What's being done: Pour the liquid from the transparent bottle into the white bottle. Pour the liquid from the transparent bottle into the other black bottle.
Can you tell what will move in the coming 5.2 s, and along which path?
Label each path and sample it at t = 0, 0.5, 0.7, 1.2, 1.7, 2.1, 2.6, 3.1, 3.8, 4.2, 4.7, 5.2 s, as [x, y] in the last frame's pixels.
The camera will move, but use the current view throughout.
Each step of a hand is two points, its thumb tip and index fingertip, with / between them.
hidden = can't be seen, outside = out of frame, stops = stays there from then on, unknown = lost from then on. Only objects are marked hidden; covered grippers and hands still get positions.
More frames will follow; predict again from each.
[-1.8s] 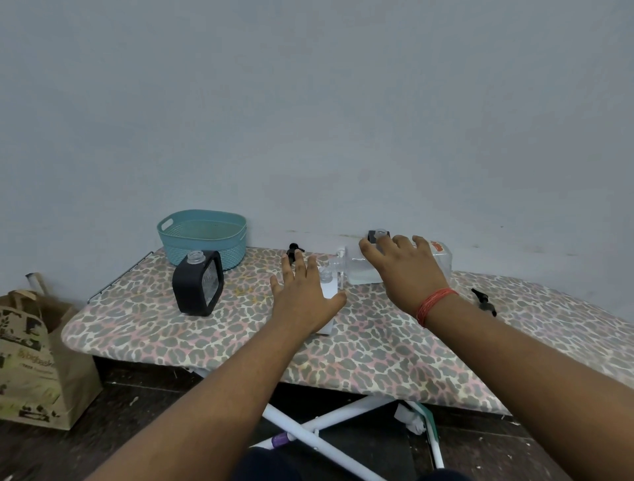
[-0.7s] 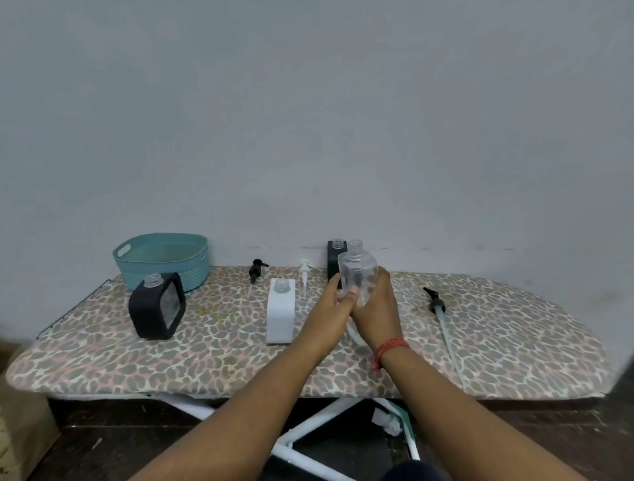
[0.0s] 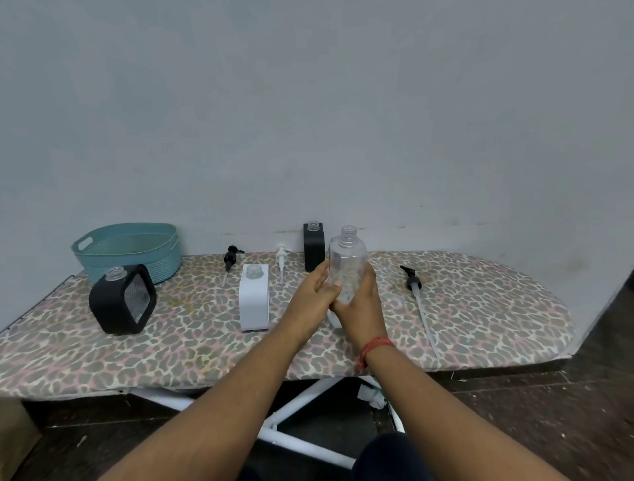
white bottle: [255, 298] [255, 298] [255, 298] [255, 298] [249, 291] [203, 286] [171, 285] [175, 289] stops
left hand: [339, 284]/[331, 258] [327, 276]/[315, 249] [305, 266]/[292, 237] [230, 289]/[221, 270] [246, 289]/[248, 274] [204, 287]/[209, 274] [174, 287]/[175, 275] [172, 297]/[170, 280] [203, 307]/[184, 273] [260, 281]/[244, 258] [284, 245]/[283, 236] [297, 239]/[313, 242]
right hand: [328, 294]/[360, 259] [329, 286]/[368, 257] [309, 284]/[339, 257] [264, 300]/[282, 286] [244, 308]/[253, 281] [201, 303]/[205, 277] [170, 301]/[168, 276] [175, 308]/[180, 282] [252, 293]/[279, 265] [281, 280]/[305, 258] [302, 256]/[326, 245] [305, 262]/[313, 240]

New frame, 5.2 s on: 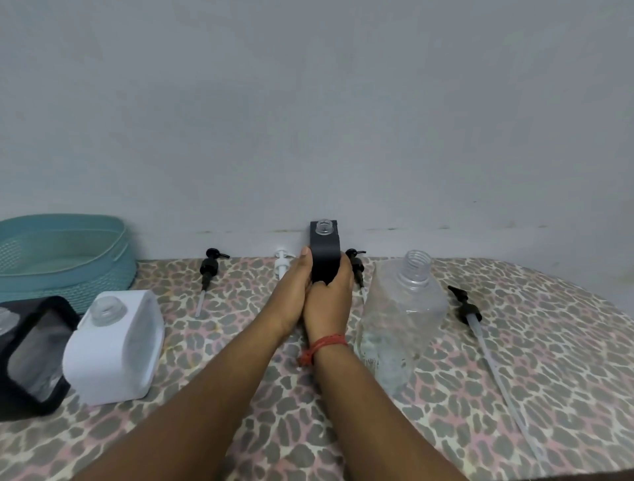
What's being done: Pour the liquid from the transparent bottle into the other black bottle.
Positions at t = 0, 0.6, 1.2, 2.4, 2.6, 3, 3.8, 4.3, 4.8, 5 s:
transparent bottle: [399, 322] [399, 322] [399, 322] [404, 299] [418, 285] [369, 264] [355, 297] [364, 288] [364, 281] [366, 279]
black bottle: [325, 251] [285, 313] [285, 364] [285, 364] [285, 364] [285, 364] [286, 366] stops
left hand: [309, 250]/[330, 251] [254, 322]/[298, 315] [253, 396]/[260, 340] [410, 322]/[389, 284] [424, 325]/[394, 270] [303, 322]/[249, 252] [313, 339]/[256, 282] [314, 341]/[260, 277] [311, 344]/[252, 281] [314, 347]/[254, 282]
right hand: [320, 282]/[331, 249] [292, 367]/[288, 309] [308, 427]/[317, 355] [377, 333]/[420, 297] [389, 318]/[428, 290] [373, 321]/[407, 254] [386, 345]/[367, 281] [405, 322]/[368, 268] [408, 311]/[363, 261] [417, 306]/[364, 258]

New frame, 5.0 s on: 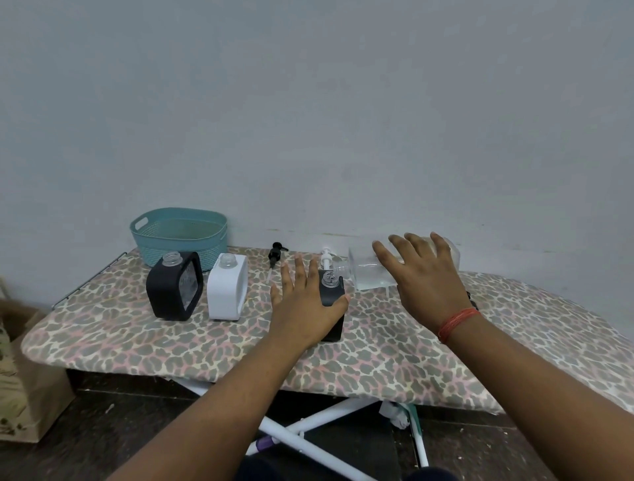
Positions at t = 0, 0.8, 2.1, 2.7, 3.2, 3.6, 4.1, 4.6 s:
transparent bottle: [386, 265] [387, 259] [388, 256] [388, 253] [385, 268] [381, 278] [417, 271] [416, 282]
left hand: [348, 295]/[313, 256] [347, 295]/[310, 256] [347, 296]/[311, 256] [346, 294]/[311, 257] [346, 295]/[310, 256] [353, 289]/[313, 249] [420, 287]/[389, 249] [417, 301]/[403, 276]
right hand: [418, 281]/[385, 245] [421, 274]/[383, 243] [419, 271]/[380, 240] [417, 264]/[379, 237] [406, 285]/[381, 246] [392, 305]/[391, 259] [399, 287]/[431, 264] [403, 309]/[437, 276]

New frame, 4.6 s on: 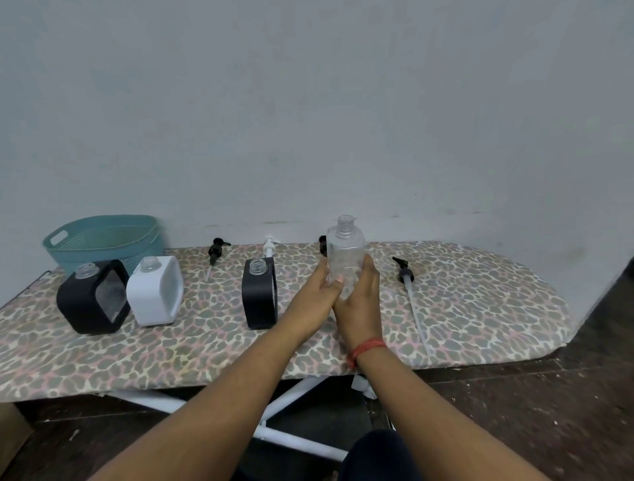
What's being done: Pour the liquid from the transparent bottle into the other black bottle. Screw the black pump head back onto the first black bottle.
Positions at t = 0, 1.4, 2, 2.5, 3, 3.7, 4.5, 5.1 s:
black pump head: [215, 251] [215, 251] [215, 251] [206, 242] [168, 212] [34, 194] [80, 253] [81, 256]
left hand: [343, 277]/[331, 254] [202, 264]/[191, 243] [146, 216]/[134, 194] [88, 226]/[87, 212] [68, 223]/[71, 207] [45, 262]/[4, 233] [107, 283]/[65, 266] [106, 289]/[76, 275]
right hand: [335, 286]/[361, 250] [225, 282]/[258, 245] [187, 235]/[201, 210] [207, 248]/[208, 247] [181, 220]/[167, 221] [42, 201]/[45, 178] [84, 266]/[81, 223] [90, 266]/[80, 259]

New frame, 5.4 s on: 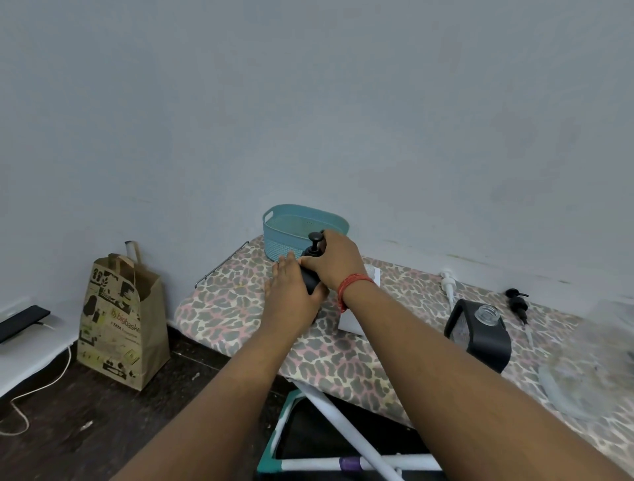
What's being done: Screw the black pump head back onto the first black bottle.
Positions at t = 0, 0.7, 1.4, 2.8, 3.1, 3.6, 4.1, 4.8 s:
left hand: [321, 285]/[295, 262] [322, 280]/[291, 257] [322, 280]/[285, 250] [320, 282]/[289, 253] [320, 284]/[294, 262] [319, 280]/[285, 252] [315, 286]/[290, 256] [317, 281]/[289, 251]
right hand: [302, 257]/[311, 241] [312, 260]/[307, 245] [311, 261]/[313, 220] [307, 259]/[311, 252] [300, 257]/[305, 240] [307, 258]/[312, 251] [307, 258]/[303, 243] [307, 252]/[324, 237]

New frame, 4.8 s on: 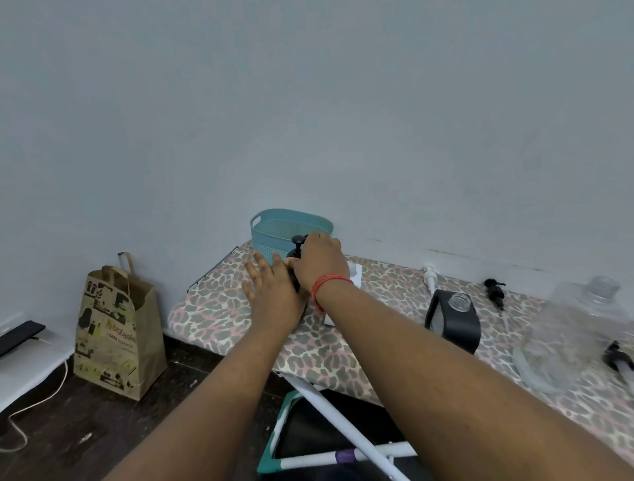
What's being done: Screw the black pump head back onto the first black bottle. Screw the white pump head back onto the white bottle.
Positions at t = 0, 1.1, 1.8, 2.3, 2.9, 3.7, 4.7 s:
white bottle: [352, 279] [352, 279] [352, 279] [352, 279] [352, 279] [348, 284] [345, 292]
white pump head: [430, 276] [430, 276] [431, 276] [432, 236] [400, 200] [368, 210] [350, 260]
left hand: [302, 280]/[274, 253] [441, 271]/[401, 230] [432, 271]/[406, 253] [441, 247]/[406, 231] [381, 251]/[340, 228] [357, 284]/[321, 259] [355, 286]/[331, 256]
right hand: [291, 252]/[306, 238] [478, 245]/[486, 245] [428, 268]/[441, 279] [427, 239]/[433, 243] [393, 206]/[397, 207] [363, 215]/[368, 203] [343, 269]/[349, 257]

